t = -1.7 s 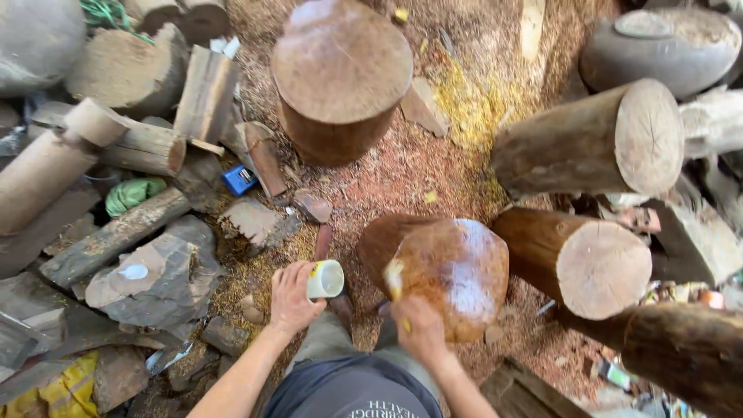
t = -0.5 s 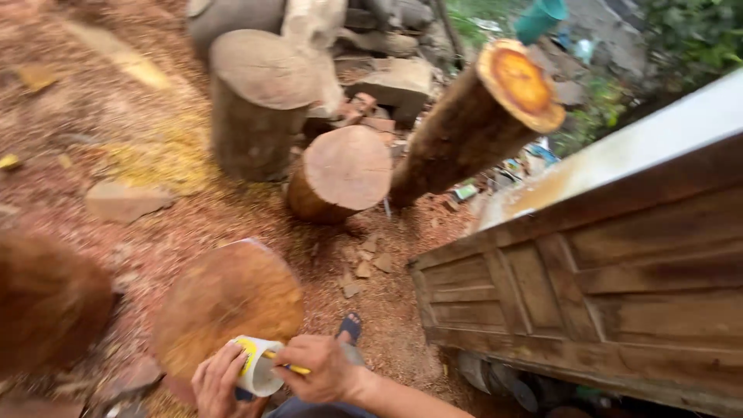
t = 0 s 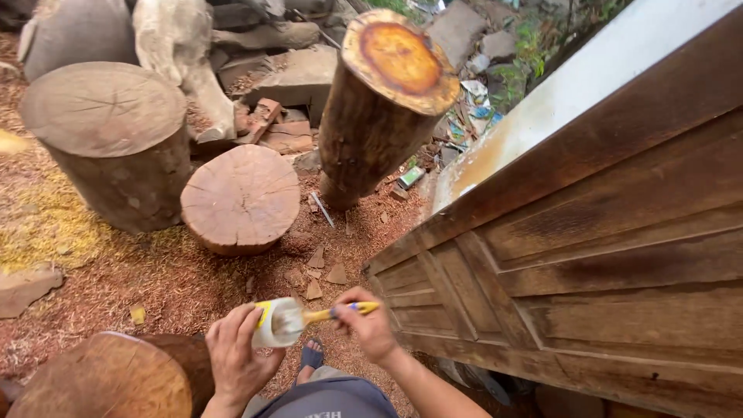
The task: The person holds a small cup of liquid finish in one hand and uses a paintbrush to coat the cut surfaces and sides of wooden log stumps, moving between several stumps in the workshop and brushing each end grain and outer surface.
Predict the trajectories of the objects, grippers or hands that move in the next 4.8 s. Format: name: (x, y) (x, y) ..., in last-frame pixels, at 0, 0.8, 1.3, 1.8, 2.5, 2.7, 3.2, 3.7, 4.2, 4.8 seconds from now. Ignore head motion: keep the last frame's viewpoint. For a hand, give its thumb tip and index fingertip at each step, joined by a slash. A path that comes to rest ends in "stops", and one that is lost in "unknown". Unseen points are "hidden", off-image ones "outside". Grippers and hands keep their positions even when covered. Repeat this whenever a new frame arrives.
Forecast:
small white plastic cup with yellow label: (276, 322) (334, 146) (321, 89) (326, 75) (321, 74) (313, 70) (308, 61) (379, 16) outside outside
paintbrush with yellow and blue handle: (325, 315) (447, 132) (443, 123) (421, 118) (416, 73) (397, 77) (388, 78) (477, 131) (472, 154) (477, 152)
left hand: (282, 342)/(254, 310) (334, 165)/(326, 127) (323, 106)/(313, 70) (329, 94)/(320, 56) (324, 92)/(313, 54) (318, 91)/(306, 51) (309, 78)/(300, 41) (368, 27)/(400, 14) outside outside
right hand: (338, 311)/(335, 311) (460, 138)/(461, 135) (460, 125)/(459, 125) (436, 123)/(435, 121) (417, 84)/(413, 77) (402, 83)/(401, 80) (405, 88)/(401, 79) (481, 136)/(483, 133) (473, 160)/(476, 158) (477, 159)/(481, 156)

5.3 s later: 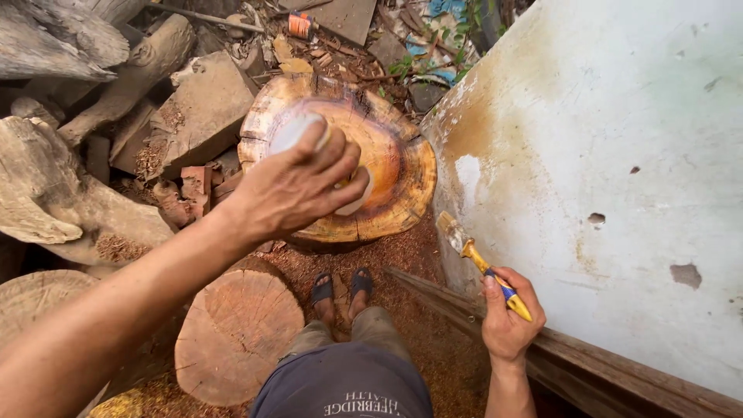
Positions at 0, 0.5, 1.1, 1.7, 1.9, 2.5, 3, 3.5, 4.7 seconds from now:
small white plastic cup with yellow label: (319, 160) (289, 155) (212, 226) (198, 243) (196, 250) (180, 259) (186, 262) (196, 261) (200, 262)
paintbrush with yellow and blue handle: (482, 264) (395, 212) (358, 152) (374, 132) (343, 208) (316, 183) (337, 193) (372, 224) (393, 122)
left hand: (327, 177)/(366, 159) (289, 165)/(312, 139) (228, 247)/(191, 210) (221, 264)/(170, 232) (213, 272)/(167, 240) (200, 280)/(155, 251) (204, 282)/(160, 253) (211, 282)/(172, 251) (210, 284)/(176, 255)
right hand: (493, 275)/(499, 266) (415, 214)/(411, 207) (369, 165)/(364, 165) (385, 145)/(379, 146) (354, 210)/(348, 208) (331, 183)/(326, 185) (349, 197)/(345, 197) (383, 218)/(380, 225) (404, 109)/(409, 117)

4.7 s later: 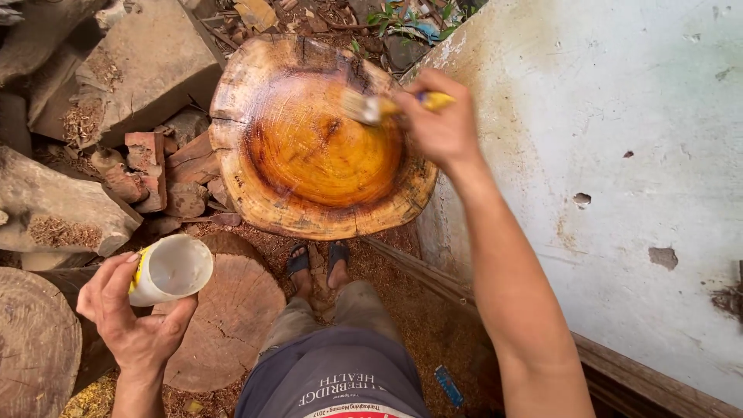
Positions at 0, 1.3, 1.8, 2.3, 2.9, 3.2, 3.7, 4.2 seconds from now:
small white plastic cup with yellow label: (169, 269) (165, 287) (175, 302) (181, 280) (194, 244) (205, 239) (214, 238) (217, 243)
paintbrush with yellow and blue handle: (395, 106) (463, 178) (408, 174) (345, 249) (378, 161) (391, 174) (372, 223) (413, 177)
left hand: (185, 291)/(140, 266) (190, 305)/(132, 282) (201, 312)/(137, 298) (205, 294)/(146, 272) (203, 260)/(171, 231) (217, 253)/(186, 225) (240, 252)/(200, 226) (238, 259)/(203, 228)
right hand: (408, 91)/(413, 100) (453, 179)/(453, 179) (409, 185)/(406, 182) (362, 257)/(358, 253) (385, 184)/(380, 170) (404, 197)/(410, 185) (404, 228)/(402, 211) (435, 187)/(440, 185)

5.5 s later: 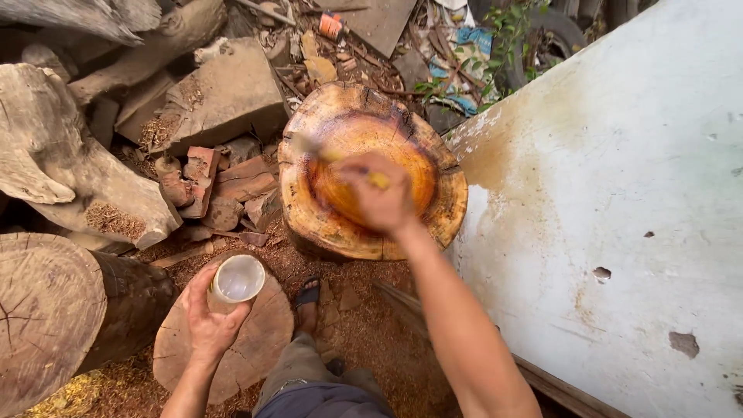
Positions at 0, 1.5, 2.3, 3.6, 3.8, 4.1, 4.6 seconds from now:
small white plastic cup with yellow label: (236, 284) outside outside outside outside outside outside
paintbrush with yellow and blue handle: (337, 159) outside outside outside outside outside outside
left hand: (246, 299)/(216, 269) outside outside outside outside outside outside
right hand: (349, 176)/(345, 174) outside outside outside outside outside outside

